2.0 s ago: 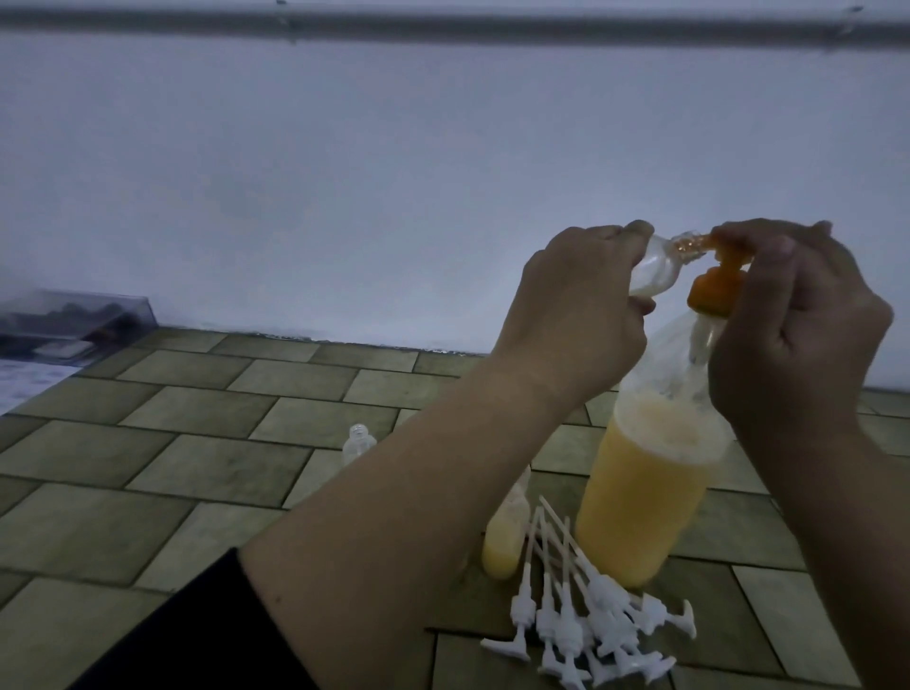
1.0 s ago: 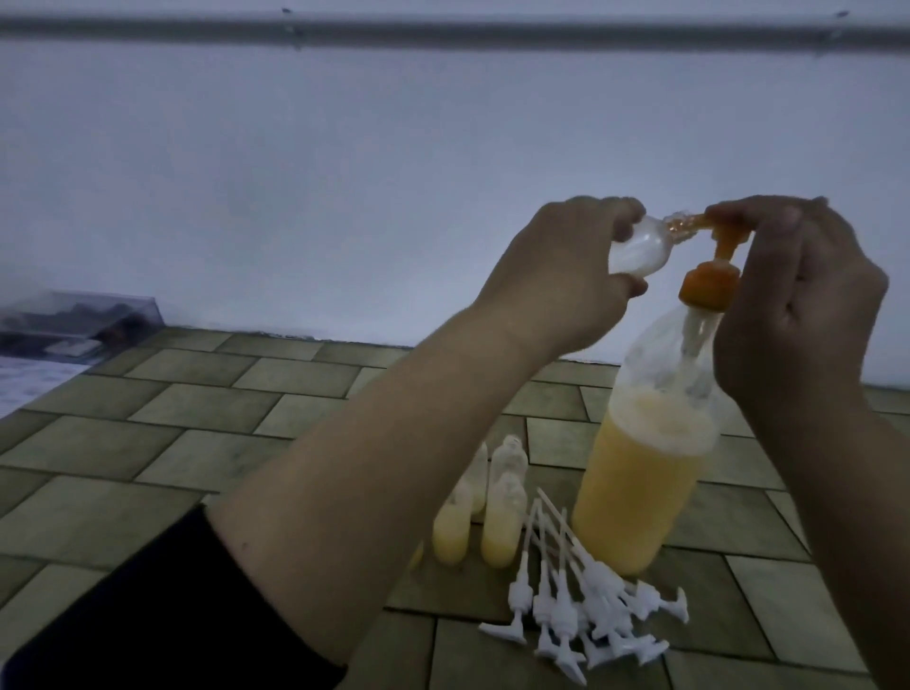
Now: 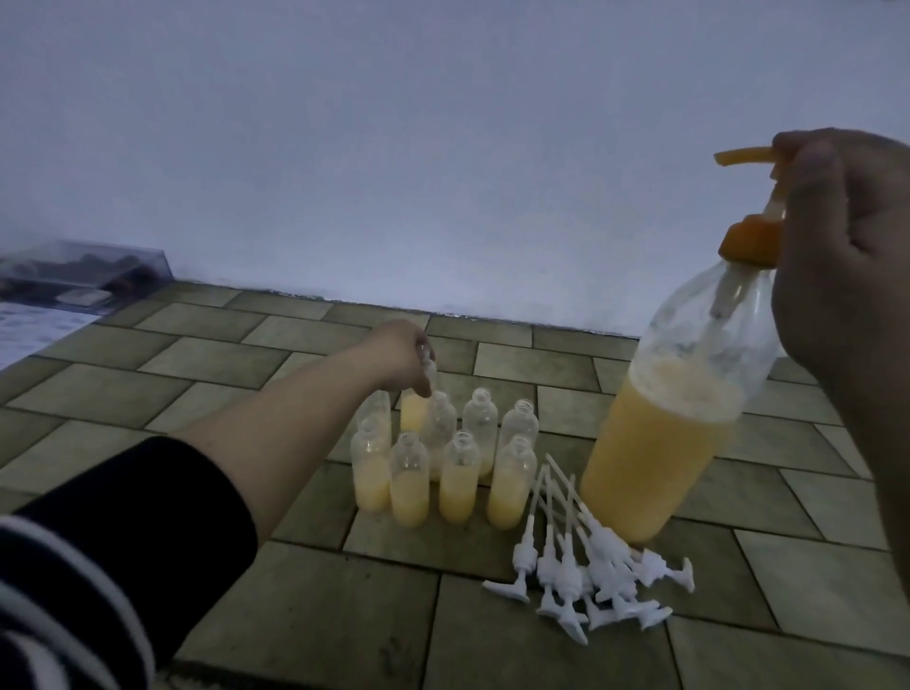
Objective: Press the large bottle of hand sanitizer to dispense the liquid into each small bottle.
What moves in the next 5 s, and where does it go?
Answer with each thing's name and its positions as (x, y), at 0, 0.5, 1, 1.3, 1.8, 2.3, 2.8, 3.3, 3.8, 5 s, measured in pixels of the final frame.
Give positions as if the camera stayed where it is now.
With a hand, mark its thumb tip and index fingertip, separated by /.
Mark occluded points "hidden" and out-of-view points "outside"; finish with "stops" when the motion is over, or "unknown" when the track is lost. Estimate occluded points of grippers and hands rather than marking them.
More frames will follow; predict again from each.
small clear plastic bottle: (415, 396) (410, 359) stops
small clear plastic bottle: (439, 428) (439, 428) (439, 392) (450, 267) (643, 225) (653, 207) (630, 216) (669, 198) (681, 203) (670, 211)
left hand: (433, 393)/(436, 364) (417, 422)/(459, 380) (445, 393)/(446, 354) (460, 236)/(449, 240) (656, 236)/(643, 185) (674, 230)/(659, 157) (658, 232)/(640, 163) (681, 216)/(681, 134) (688, 221)/(691, 139) (683, 231)/(686, 161)
right hand: (845, 123)/(791, 118) (830, 125)/(769, 119) (832, 140)/(778, 132) (804, 161)/(769, 148) (806, 165)/(776, 145) (795, 167)/(774, 147) (797, 169)/(773, 145) (799, 167)/(766, 154) (802, 171)/(763, 168) (827, 171)/(759, 174)

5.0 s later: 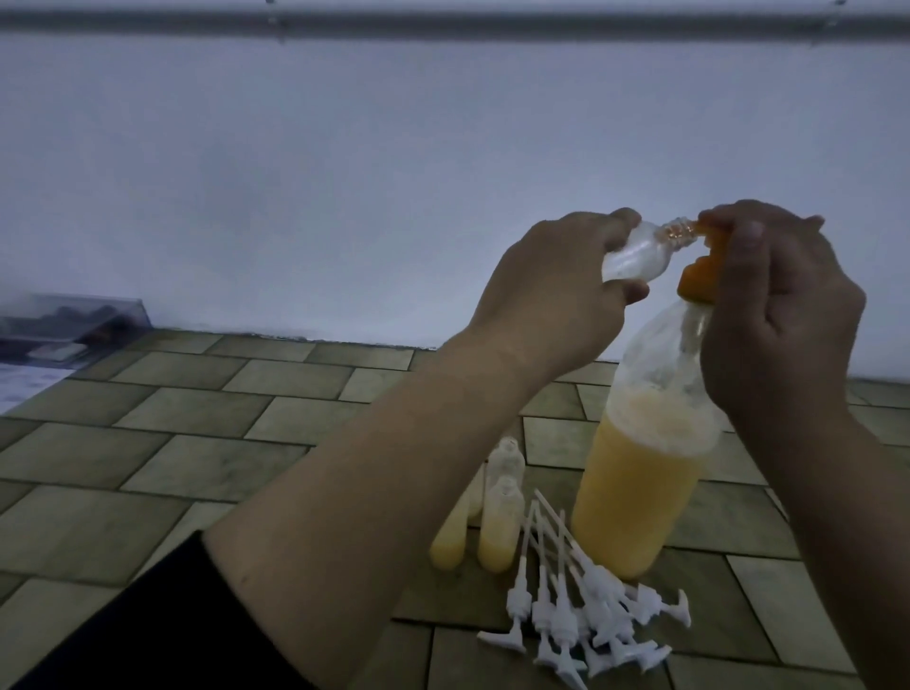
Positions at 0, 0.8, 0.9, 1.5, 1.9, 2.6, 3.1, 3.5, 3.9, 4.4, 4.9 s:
small clear plastic bottle: (628, 259) (635, 265) (631, 265) (637, 248) (640, 260) (655, 252) (647, 250) (647, 243) (643, 246) (632, 246) (632, 252)
left hand: (643, 277)/(640, 212) (652, 283)/(644, 211) (650, 280)/(645, 212) (652, 268)/(647, 197) (651, 279)/(646, 210) (657, 274)/(653, 197) (648, 274)/(649, 206) (645, 264)/(646, 199) (643, 269)/(645, 216) (638, 264)/(642, 204) (651, 266)/(642, 195)
right hand: (764, 224)/(707, 222) (764, 230)/(715, 224) (759, 229)/(710, 224) (771, 211)/(715, 208) (763, 221)/(710, 220) (780, 220)/(729, 213) (760, 214)/(711, 208) (773, 197)/(718, 196) (777, 212)/(719, 202) (773, 199)/(711, 197) (807, 192)/(721, 194)

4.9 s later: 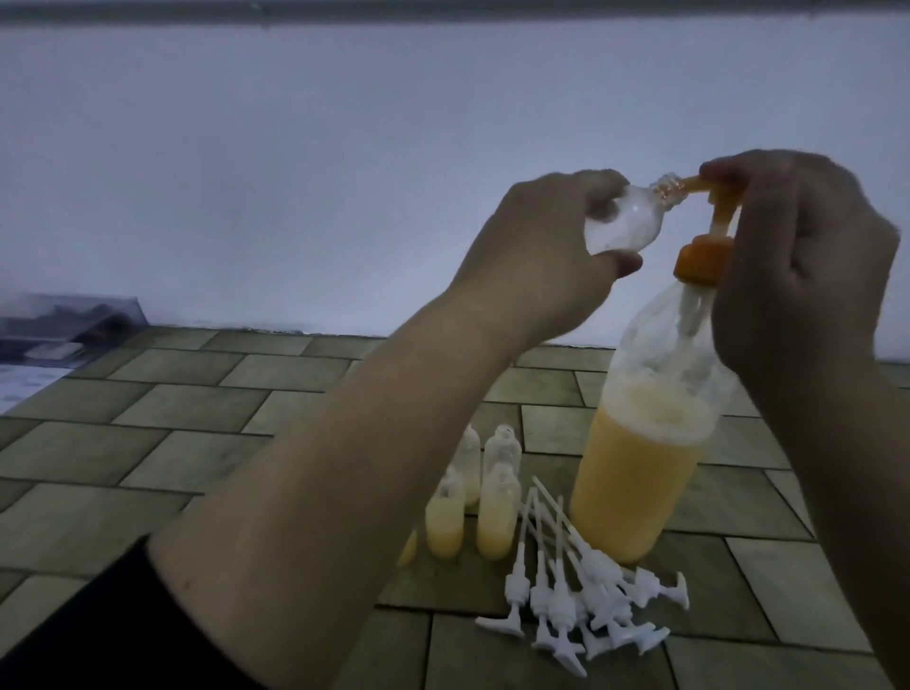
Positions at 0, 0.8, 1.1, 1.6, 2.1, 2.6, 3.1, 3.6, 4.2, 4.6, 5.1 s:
small clear plastic bottle: (617, 226) (429, 430) (423, 466) (418, 480) (418, 480) (418, 480) (418, 480) (418, 480) hidden hidden hidden
small clear plastic bottle: (468, 462) (468, 462) (468, 462) (468, 462) (480, 447) (475, 443) (398, 314) (514, 263) (607, 195) (611, 222) (633, 212)
left hand: (642, 244)/(632, 171) (446, 414)/(429, 372) (418, 445)/(422, 410) (429, 454)/(434, 418) (472, 455)/(465, 417) (477, 443)/(469, 409) (437, 306)/(413, 293) (542, 263)/(516, 243) (634, 258)/(597, 204) (637, 259)/(615, 196) (650, 245)/(635, 193)
right hand: (800, 160)/(714, 167) (785, 165)/(709, 167) (774, 161)/(696, 166) (775, 164)/(704, 162) (773, 166)/(706, 161) (778, 162)/(707, 163) (761, 166)/(712, 159) (765, 168)/(709, 165) (750, 171)/(700, 166) (741, 196)/(695, 190) (761, 186)/(710, 186)

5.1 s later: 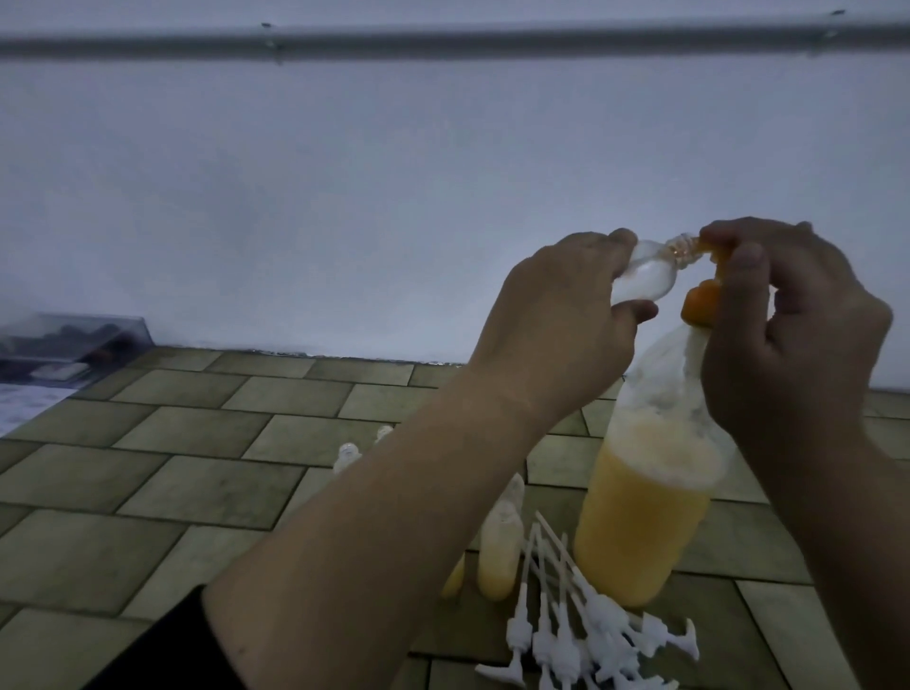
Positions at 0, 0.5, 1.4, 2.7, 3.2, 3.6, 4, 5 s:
left hand: (653, 292)/(638, 239) (652, 298)/(637, 231) (654, 288)/(640, 228) (646, 305)/(639, 238) (651, 306)/(640, 242) (649, 296)/(640, 222) (642, 291)/(640, 217) (646, 293)/(639, 227)
right hand: (765, 241)/(714, 234) (743, 235)/(706, 237) (772, 225)/(714, 223) (761, 256)/(707, 248) (749, 258)/(705, 246) (765, 237)/(711, 235) stops

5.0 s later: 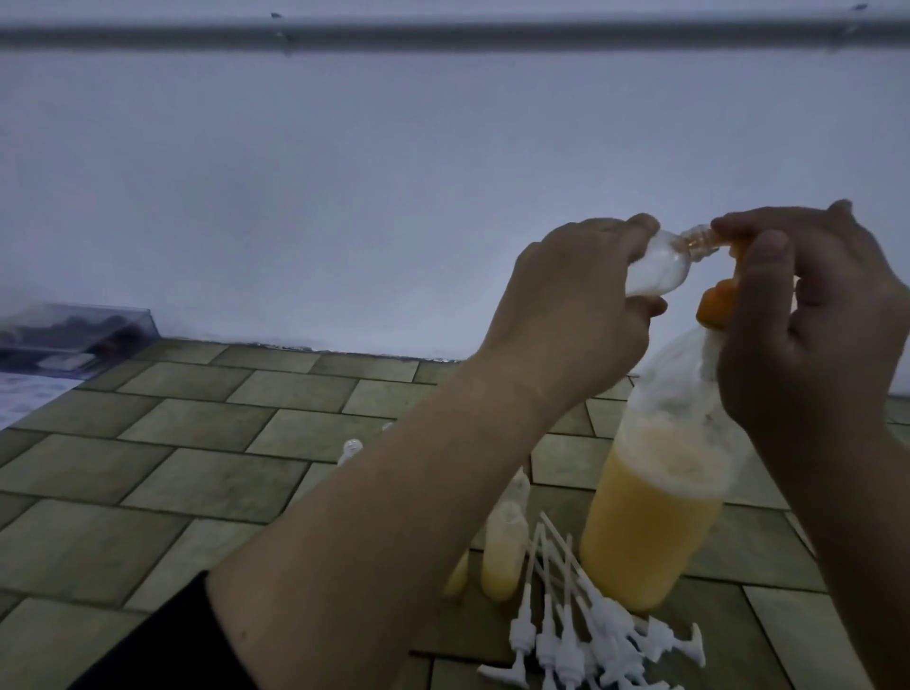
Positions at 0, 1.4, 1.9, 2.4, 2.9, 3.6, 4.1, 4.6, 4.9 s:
small clear plastic bottle: (648, 269) (470, 456) (466, 480) (461, 483) (453, 487) hidden hidden hidden hidden
small clear plastic bottle: (516, 489) (516, 489) (516, 489) (519, 492) (518, 409) (639, 279) (631, 291) (657, 278) (655, 275)
left hand: (662, 292)/(656, 223) (480, 453)/(482, 429) (460, 485)/(466, 456) (497, 501)/(538, 464) (523, 404)/(519, 359) (658, 302)/(631, 246) (641, 317)/(643, 239) (654, 298)/(661, 212) (660, 295)/(663, 206)
right hand: (787, 230)/(725, 231) (780, 234)/(733, 212) (778, 231)/(729, 211) (784, 231)/(727, 213) (774, 229)/(740, 202) (771, 249)/(740, 212) (765, 245)/(734, 213) (748, 254)/(730, 225) (754, 250)/(728, 226)

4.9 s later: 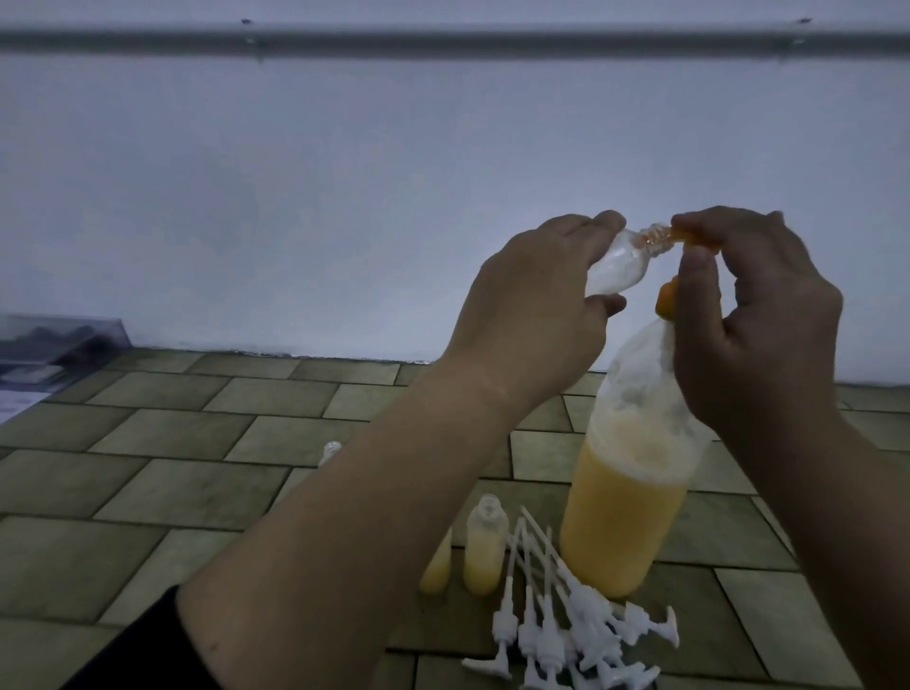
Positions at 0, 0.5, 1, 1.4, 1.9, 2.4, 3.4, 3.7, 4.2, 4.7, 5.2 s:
right hand: (702, 245)/(681, 224) (712, 237)/(683, 222) (729, 231)/(692, 213) (733, 230)/(684, 222) (742, 228)/(679, 225) (743, 226)/(688, 222) (738, 231)/(688, 220) (715, 250)/(675, 241) (729, 231)/(674, 229) (737, 232)/(684, 226) (747, 228)/(683, 223)

